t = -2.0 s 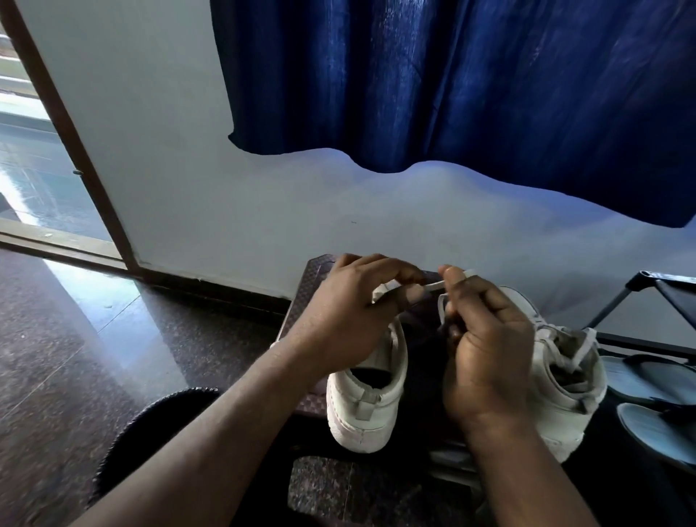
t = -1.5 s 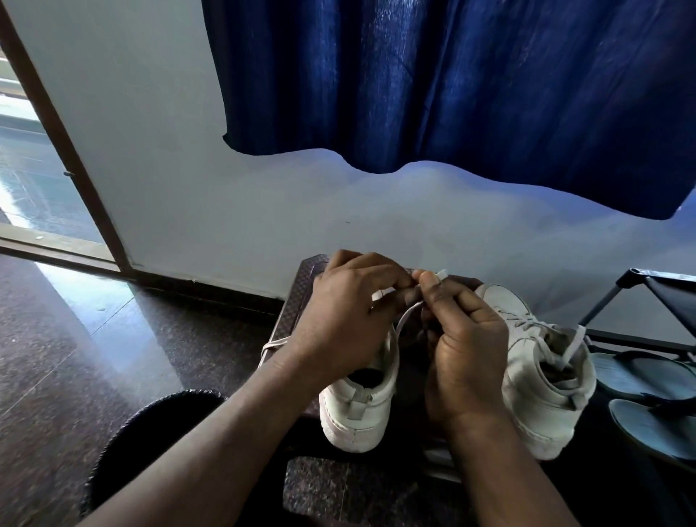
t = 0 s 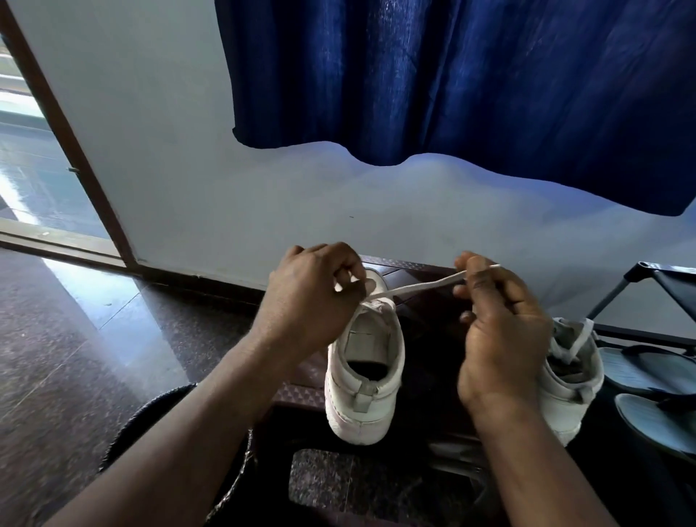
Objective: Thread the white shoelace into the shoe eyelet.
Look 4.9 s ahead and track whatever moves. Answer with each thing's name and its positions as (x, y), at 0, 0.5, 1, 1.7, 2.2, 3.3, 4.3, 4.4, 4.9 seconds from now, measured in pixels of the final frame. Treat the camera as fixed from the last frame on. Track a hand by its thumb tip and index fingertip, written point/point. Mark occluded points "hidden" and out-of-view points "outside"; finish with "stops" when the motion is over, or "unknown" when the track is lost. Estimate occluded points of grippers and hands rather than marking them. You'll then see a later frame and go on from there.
white shoelace: (419, 287) (353, 305) (351, 308) (329, 314) (350, 305) (387, 296) (368, 302) (354, 307) (360, 306)
left hand: (376, 281)/(360, 278) (354, 315)/(343, 322) (345, 313)/(340, 319) (300, 309)/(299, 321) (347, 311)/(342, 319) (336, 315)/(328, 323) (336, 313)/(315, 327) (313, 327)/(286, 337) (340, 316)/(335, 318)
right hand: (477, 262)/(468, 263) (360, 305)/(374, 305) (364, 310)/(365, 308) (367, 318)/(367, 308) (373, 320)/(364, 290) (446, 258)/(435, 274) (389, 276)/(391, 293) (388, 282)/(392, 300) (389, 304)/(381, 303)

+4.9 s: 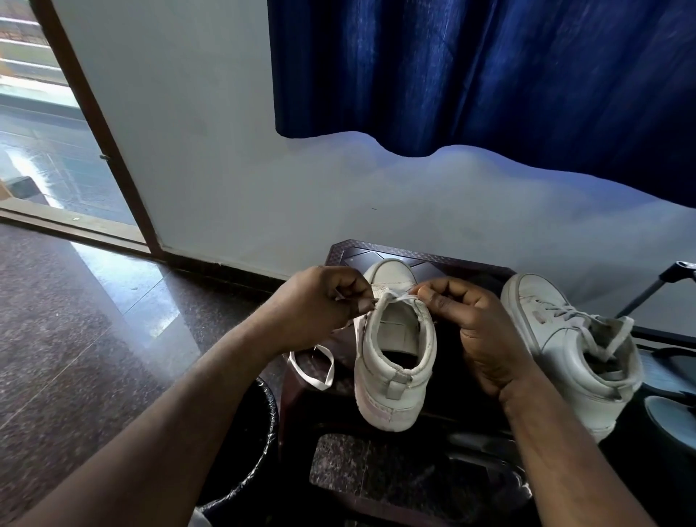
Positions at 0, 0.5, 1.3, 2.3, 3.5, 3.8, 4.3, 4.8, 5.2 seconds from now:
white shoelace: (391, 296) (393, 294) (395, 297) (387, 295) (398, 282) (433, 278) (457, 297) (419, 283) (441, 269)
left hand: (371, 305)/(366, 307) (379, 298)/(375, 299) (380, 298)/(374, 303) (372, 297)/(369, 303) (404, 265)/(412, 254) (399, 286)/(400, 284) (424, 283)/(417, 295) (413, 275)/(411, 288) (369, 262)/(368, 282)
right hand: (422, 295)/(412, 294) (410, 299)/(410, 296) (419, 302)/(415, 296) (409, 302)/(414, 298) (403, 281)/(402, 280) (462, 266)/(461, 261) (500, 280)/(527, 264) (431, 272)/(426, 297) (527, 243)/(513, 261)

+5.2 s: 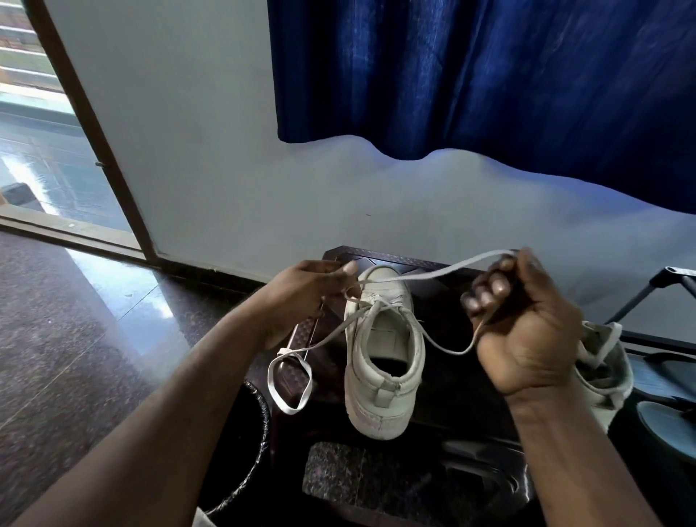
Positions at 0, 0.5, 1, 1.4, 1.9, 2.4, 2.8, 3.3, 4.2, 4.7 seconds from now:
white shoelace: (430, 276) (415, 277) (408, 285) (409, 294) (403, 298) (423, 314) (417, 314) (419, 314) (420, 309) (438, 303)
left hand: (359, 269)/(359, 289) (388, 278)/(390, 281) (393, 286)/(389, 289) (404, 293)/(401, 299) (394, 290)/(390, 297) (415, 310)/(422, 310) (412, 301)/(408, 309) (409, 309)/(406, 314) (413, 306)/(406, 312) (409, 308)/(402, 319)
right hand: (514, 251)/(499, 268) (441, 269)/(432, 293) (428, 275)/(422, 300) (417, 279)/(412, 300) (397, 305)/(411, 308) (431, 328)/(420, 325) (431, 328)/(418, 324) (425, 326)/(417, 318) (430, 307)/(421, 316) (413, 307)/(416, 321)

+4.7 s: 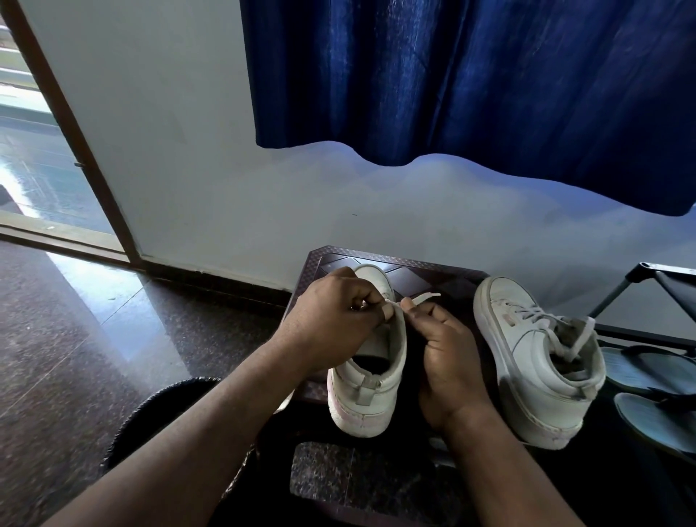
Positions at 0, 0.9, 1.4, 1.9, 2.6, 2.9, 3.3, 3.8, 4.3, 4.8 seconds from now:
white shoelace: (418, 300) (434, 307) (420, 307) (433, 309) (432, 308) (417, 304) (395, 303) stops
left hand: (391, 306)/(383, 317) (398, 290)/(383, 305) (393, 285)/(378, 302) (387, 283)/(373, 300) (391, 287)/(368, 295) (379, 321)/(367, 292) (349, 313)/(348, 288) (373, 328)/(371, 311) (382, 306)/(382, 300) (354, 322)/(378, 278)
right hand: (395, 305)/(397, 319) (398, 302)/(391, 321) (421, 298)/(420, 314) (450, 298)/(447, 310) (407, 291)/(402, 318) (383, 322)/(407, 320) (410, 322)/(424, 314) (398, 311)/(421, 310) (381, 319)/(381, 290) (394, 294)/(406, 296)

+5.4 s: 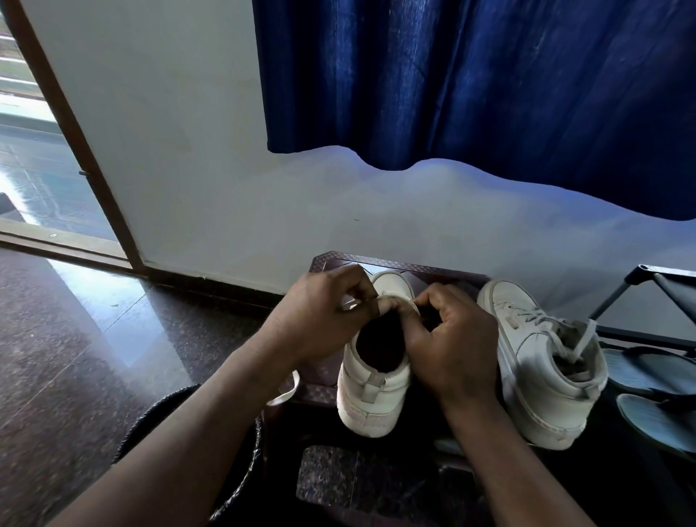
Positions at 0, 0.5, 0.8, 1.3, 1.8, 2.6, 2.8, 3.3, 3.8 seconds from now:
white shoelace: (355, 303) (363, 301) (364, 302) (378, 288) (431, 323) hidden hidden hidden hidden
white sneaker: (376, 355) (377, 354) (377, 353) (378, 354) (392, 372) stops
left hand: (389, 301)/(368, 306) (359, 293)/(346, 313) (353, 292)/(341, 313) (367, 291)/(349, 312) (350, 280)/(353, 285) (380, 45)/(425, 46) outside outside outside
right hand: (401, 301)/(418, 316) (395, 297)/(421, 320) (394, 297)/(420, 322) (392, 299)/(421, 318) (439, 310)/(448, 337) (536, 69)/(525, 93) outside outside outside

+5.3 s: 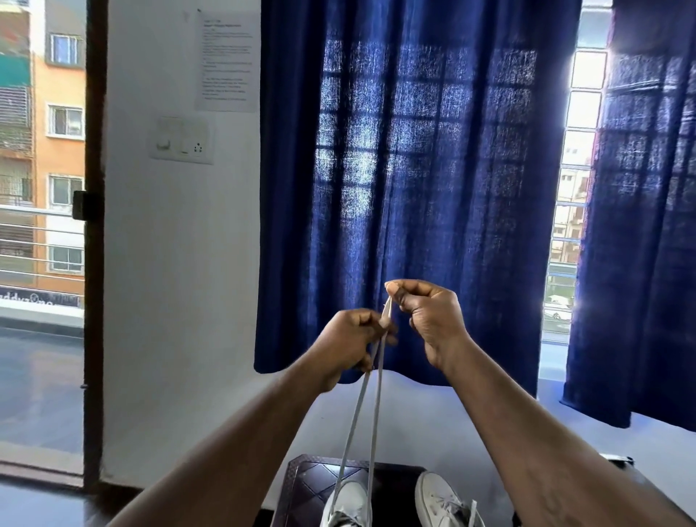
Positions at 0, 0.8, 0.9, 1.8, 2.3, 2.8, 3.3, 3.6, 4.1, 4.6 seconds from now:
white shoelace: (370, 391) (360, 418) (356, 419) (361, 490) outside outside outside outside outside (347, 525)
white sneaker: (348, 507) (348, 507) (348, 507) (348, 507) outside outside outside outside outside outside
left hand: (383, 323)/(393, 331) (372, 389)/(380, 386) (368, 386)/(374, 385) (345, 485)/(348, 483) outside outside outside outside outside outside
right hand: (392, 289)/(390, 284) (354, 419)/(351, 422) (355, 417)/(350, 419) (377, 503)/(376, 483) outside outside outside/(354, 509) outside outside outside

